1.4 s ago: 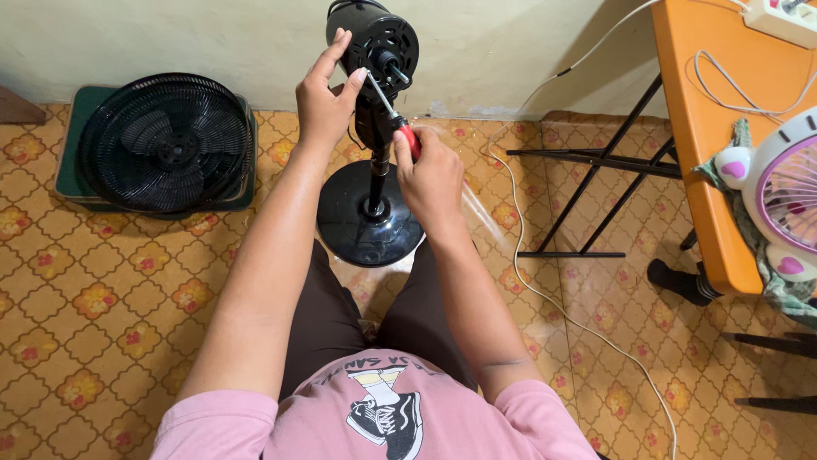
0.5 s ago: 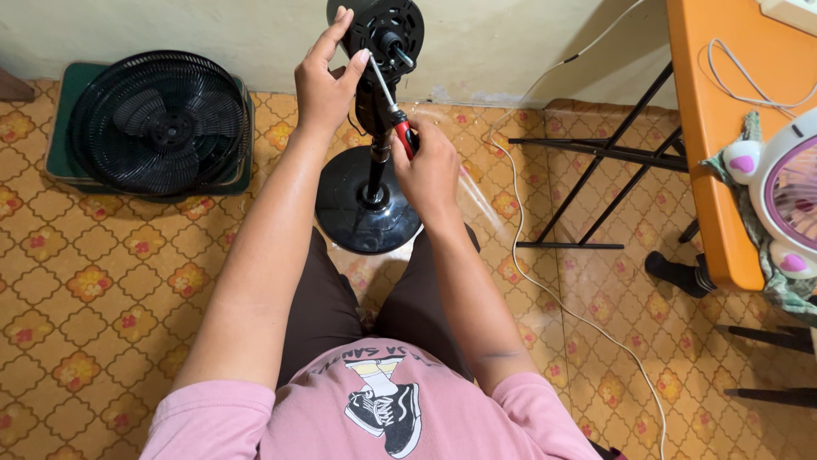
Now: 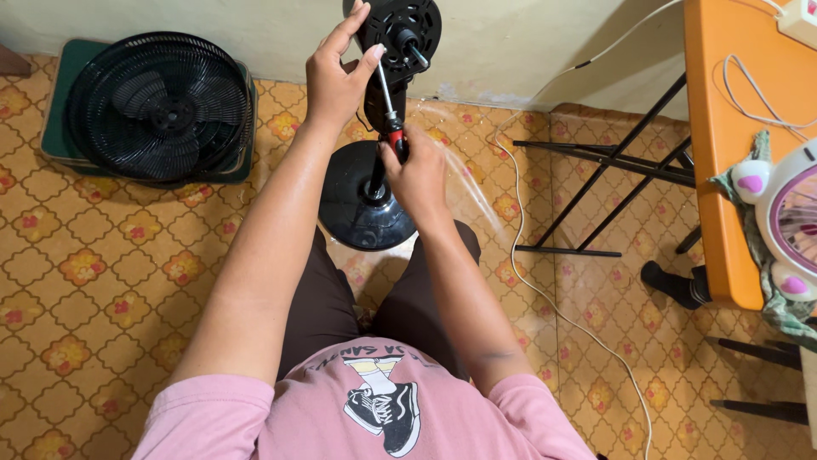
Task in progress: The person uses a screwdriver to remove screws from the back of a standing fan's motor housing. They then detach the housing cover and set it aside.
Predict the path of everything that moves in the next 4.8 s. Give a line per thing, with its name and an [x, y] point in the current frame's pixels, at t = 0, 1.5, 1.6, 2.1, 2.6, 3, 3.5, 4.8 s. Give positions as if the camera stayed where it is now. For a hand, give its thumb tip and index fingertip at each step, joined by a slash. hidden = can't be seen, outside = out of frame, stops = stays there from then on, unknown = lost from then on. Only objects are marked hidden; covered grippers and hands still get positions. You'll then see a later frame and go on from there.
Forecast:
red and black screwdriver: [392, 119] [421, 125] [421, 128] [421, 131] [424, 132] [418, 142] [413, 156] [410, 193]
small metal screw: hidden hidden hidden hidden hidden hidden [375, 131] [390, 166]
left hand: [378, 50]/[365, 5] [382, 51]/[387, 24] [387, 49]/[391, 44] [378, 49]/[380, 48] [387, 55]/[385, 44] [374, 59]/[370, 55] [363, 133]/[369, 125] [378, 169]/[384, 161]
right hand: [383, 146]/[396, 132] [411, 145]/[425, 132] [410, 146]/[423, 135] [411, 150]/[423, 138] [414, 152]/[426, 139] [410, 155]/[421, 137] [404, 153]/[398, 165] [408, 170]/[393, 152]

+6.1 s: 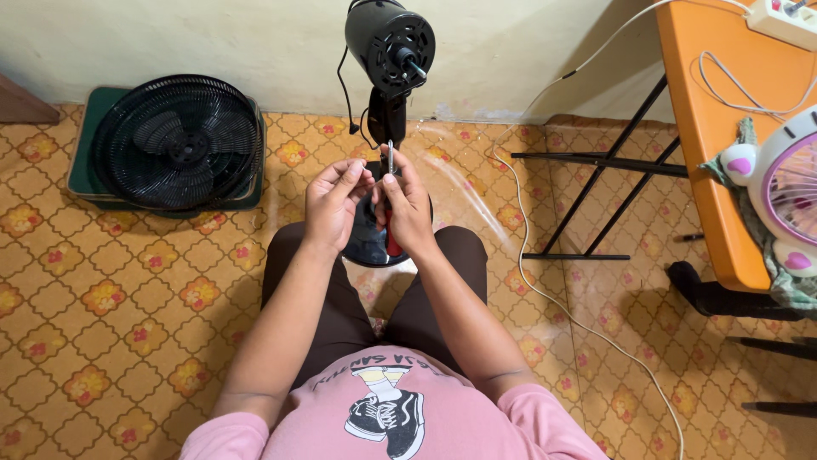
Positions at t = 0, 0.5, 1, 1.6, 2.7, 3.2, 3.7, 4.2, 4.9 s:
red and black screwdriver: [391, 198] [385, 193] [386, 192] [370, 188] [339, 207] [312, 202] [243, 215] [222, 218] [245, 218]
small metal screw: [365, 166] [370, 156] [358, 163] [342, 166] [283, 203] hidden hidden hidden hidden
left hand: [353, 168]/[359, 165] [358, 159]/[366, 157] [348, 167]/[352, 161] [336, 176]/[335, 162] [279, 213]/[276, 201] [189, 251]/[185, 243] [135, 286]/[129, 281] [182, 276]/[178, 272] [231, 247]/[229, 247]
right hand: [387, 176]/[384, 147] [381, 171]/[372, 157] [359, 173]/[360, 164] [347, 169]/[344, 168] [333, 198]/[317, 194] [312, 210]/[291, 186] [248, 223]/[221, 209] [227, 226]/[203, 218] [244, 222]/[234, 218]

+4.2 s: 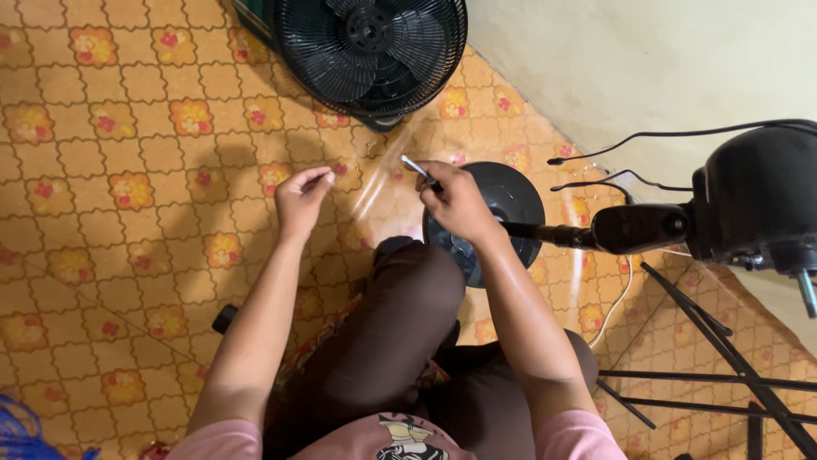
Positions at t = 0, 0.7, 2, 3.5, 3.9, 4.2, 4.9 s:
red and black screwdriver: [429, 179] [415, 165] [518, 212] [668, 248] [722, 200] [752, 165] [710, 218]
left hand: [330, 178]/[328, 169] [360, 158]/[358, 156] [448, 158]/[444, 153] [650, 147]/[652, 131] [761, 86]/[798, 13] outside outside
right hand: [428, 190]/[413, 165] [412, 169]/[405, 157] [512, 217]/[507, 199] [656, 241]/[663, 222] [719, 191]/[728, 168] [723, 171]/[760, 141] [682, 231]/[728, 207]

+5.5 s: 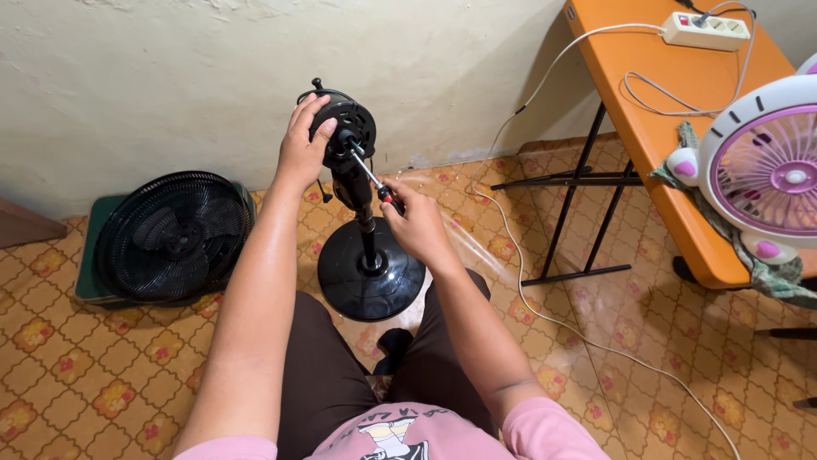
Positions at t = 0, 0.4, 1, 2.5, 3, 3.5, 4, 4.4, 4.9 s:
red and black screwdriver: [383, 192] [377, 188] [373, 190] [375, 189] [378, 183] [374, 174] [373, 168] [377, 176] [374, 175]
left hand: [333, 121]/[327, 98] [332, 122]/[326, 99] [333, 123]/[326, 99] [332, 122]/[326, 98] [330, 123]/[324, 99] [330, 125]/[325, 102] [331, 126]/[326, 102] [328, 127]/[322, 102] [325, 137]/[315, 107]
right hand: [386, 205]/[386, 181] [380, 200]/[381, 179] [376, 200]/[375, 182] [383, 193]/[375, 185] [386, 182]/[381, 179] [386, 184]/[383, 177] [382, 168]/[381, 155] [383, 178]/[392, 185] [379, 191]/[378, 173]

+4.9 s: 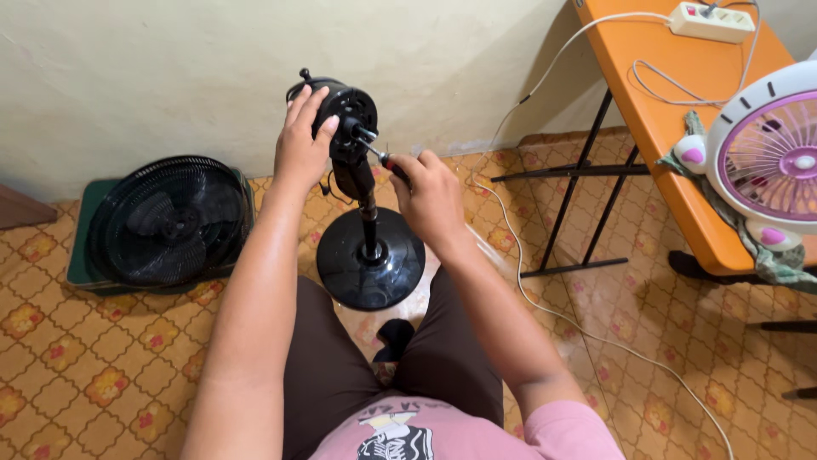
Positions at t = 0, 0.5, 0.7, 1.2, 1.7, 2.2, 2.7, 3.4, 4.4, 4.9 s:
left hand: [334, 122]/[325, 90] [339, 123]/[330, 88] [339, 123]/[330, 90] [334, 127]/[323, 94] [336, 124]/[325, 89] [330, 142]/[307, 108] [334, 152]/[312, 111] [372, 181]/[359, 166] [380, 152]/[398, 157] [381, 143]/[394, 157]
right hand: [392, 178]/[392, 159] [405, 167]/[408, 157] [403, 171]/[405, 156] [402, 181]/[413, 173] [399, 180]/[399, 162] [401, 172]/[403, 163] [402, 181]/[407, 162] [407, 180]/[415, 164] [401, 171]/[416, 158] [391, 166]/[406, 158]

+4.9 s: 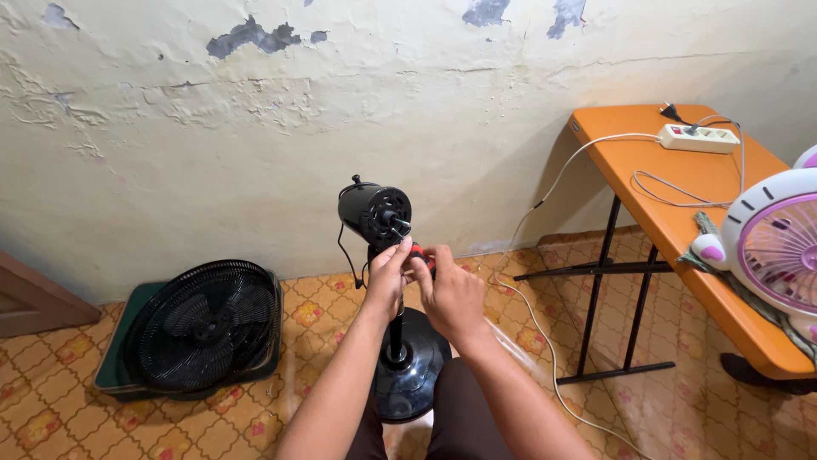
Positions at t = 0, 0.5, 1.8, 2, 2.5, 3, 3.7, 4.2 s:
left hand: [404, 240]/[416, 253] [402, 239]/[416, 250] [400, 245]/[414, 242] [399, 247]/[411, 244] [404, 247]/[416, 242] stops
right hand: [414, 262]/[427, 254] [416, 259]/[429, 245] [426, 257]/[433, 251] [428, 259]/[439, 247] [430, 258]/[443, 253] [431, 259]/[440, 255] [429, 258]/[434, 240] [432, 256]/[444, 247]

